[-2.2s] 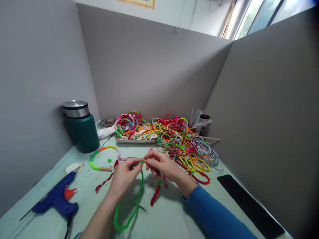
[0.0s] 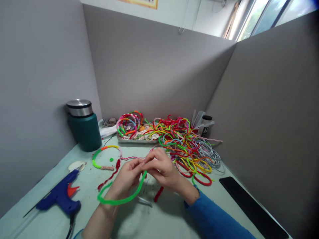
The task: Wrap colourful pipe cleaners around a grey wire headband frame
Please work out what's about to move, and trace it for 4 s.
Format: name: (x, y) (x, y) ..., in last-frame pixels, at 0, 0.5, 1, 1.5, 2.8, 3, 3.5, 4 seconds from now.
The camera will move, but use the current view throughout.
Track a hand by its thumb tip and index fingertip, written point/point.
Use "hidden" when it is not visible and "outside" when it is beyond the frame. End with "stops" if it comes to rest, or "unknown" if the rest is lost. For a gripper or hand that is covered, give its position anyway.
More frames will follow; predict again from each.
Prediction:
partly wrapped wire headband: (151, 169) (151, 163) (153, 161) (157, 166) (156, 166) (156, 169) (152, 171) (153, 163)
green pipe cleaner: (120, 202) (123, 208) (119, 209) (132, 192) (160, 137) (154, 131) (131, 175) (122, 207)
left hand: (148, 162)/(147, 169) (148, 162)/(147, 165) (147, 163)/(148, 161) (149, 166)/(151, 163) (152, 166)/(149, 168) (152, 166)/(149, 167) (146, 161)/(142, 169) (149, 166)/(149, 167)
right hand: (147, 169)/(142, 170) (148, 173)/(144, 178) (153, 154)/(151, 159) (152, 167)/(143, 162) (154, 158)/(150, 159) (152, 163)/(147, 165) (150, 175)/(149, 181) (156, 159)/(149, 159)

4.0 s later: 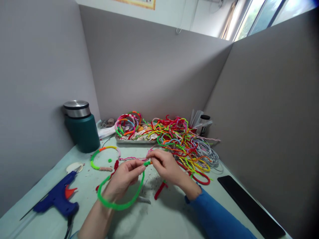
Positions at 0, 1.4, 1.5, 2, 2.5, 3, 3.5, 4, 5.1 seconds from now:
partly wrapped wire headband: (151, 163) (158, 169) (158, 169) (159, 171) (152, 166) (146, 170) (148, 159) (149, 159) (151, 159)
green pipe cleaner: (120, 207) (143, 154) (146, 152) (153, 137) (146, 135) (122, 195) (118, 203) (143, 160) (142, 154)
left hand: (147, 166)/(147, 167) (149, 168)/(153, 166) (149, 168)/(152, 166) (150, 170)/(149, 173) (146, 163)/(146, 171) (143, 159)/(142, 161) (146, 163)/(145, 161) (143, 163)/(145, 160) (145, 162)/(143, 156)
right hand: (154, 159)/(147, 160) (152, 160)/(153, 158) (153, 158)/(155, 156) (154, 154)/(153, 152) (151, 162)/(149, 164) (142, 177)/(141, 184) (153, 157)/(148, 157) (148, 159)/(146, 160) (150, 157)/(152, 160)

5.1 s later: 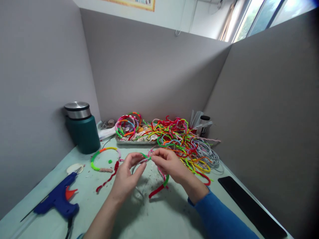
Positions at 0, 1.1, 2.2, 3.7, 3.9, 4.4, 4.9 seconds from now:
partly wrapped wire headband: (152, 160) (151, 167) (150, 163) (151, 165) (151, 164) (151, 164) (151, 166)
green pipe cleaner: (142, 155) (142, 165) (132, 155) (125, 151) (123, 154) (125, 161) (127, 181)
left hand: (145, 163)/(143, 157) (147, 165)/(147, 172) (145, 163)/(145, 163) (147, 164)/(145, 162) (147, 163)/(144, 161) (146, 163)/(146, 161) (146, 161)/(143, 171)
right hand: (151, 158)/(152, 161) (148, 164)/(148, 168) (149, 162)/(149, 163) (148, 161)/(151, 163) (149, 161)/(151, 163) (149, 161)/(150, 163) (147, 163)/(150, 164)

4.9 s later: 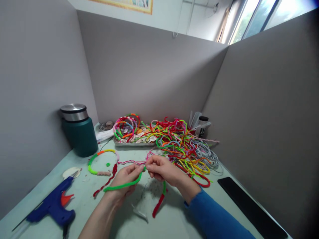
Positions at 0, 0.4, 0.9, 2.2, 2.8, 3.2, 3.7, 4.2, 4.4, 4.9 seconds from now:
green pipe cleaner: (126, 185) (122, 200) (131, 197) (126, 169) (129, 171) (126, 194) (128, 199) (143, 166) (130, 159) (129, 160)
left hand: (145, 164)/(141, 174) (147, 169)/(146, 172) (146, 169)/(146, 170) (140, 167)/(146, 166) (143, 164)/(143, 173) (147, 168)/(143, 171) (144, 171)/(144, 171) (144, 169)/(144, 164) (143, 168)/(142, 163) (144, 166)/(137, 161)

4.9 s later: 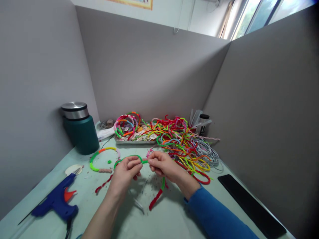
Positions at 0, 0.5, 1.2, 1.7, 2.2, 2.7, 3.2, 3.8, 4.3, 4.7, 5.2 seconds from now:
green pipe cleaner: (130, 157) (127, 160) (122, 157) (123, 160) (127, 175) (129, 190) (133, 192) (141, 164) (127, 158) (139, 162) (127, 157)
left hand: (144, 163)/(138, 159) (143, 161)/(143, 164) (145, 163)/(143, 163) (142, 161)/(144, 161) (144, 160)/(143, 163) (146, 166)/(143, 163) (145, 167)/(144, 163) (141, 166)/(143, 160) (140, 161)/(140, 158) (141, 160)/(142, 169) (143, 162)/(141, 164)

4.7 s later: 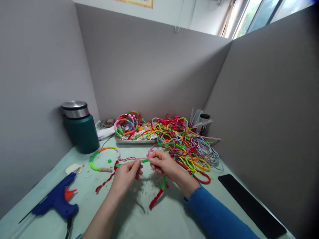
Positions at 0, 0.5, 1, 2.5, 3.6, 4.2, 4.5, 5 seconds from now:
green pipe cleaner: (140, 161) (127, 157) (127, 158) (135, 190) (141, 163) (128, 156) (128, 157) (136, 166)
left hand: (141, 160)/(142, 168) (143, 161)/(141, 163) (143, 162)/(142, 162) (144, 166)/(143, 161) (141, 158)/(141, 169) (143, 161)/(142, 163) (143, 161)/(143, 162) unknown

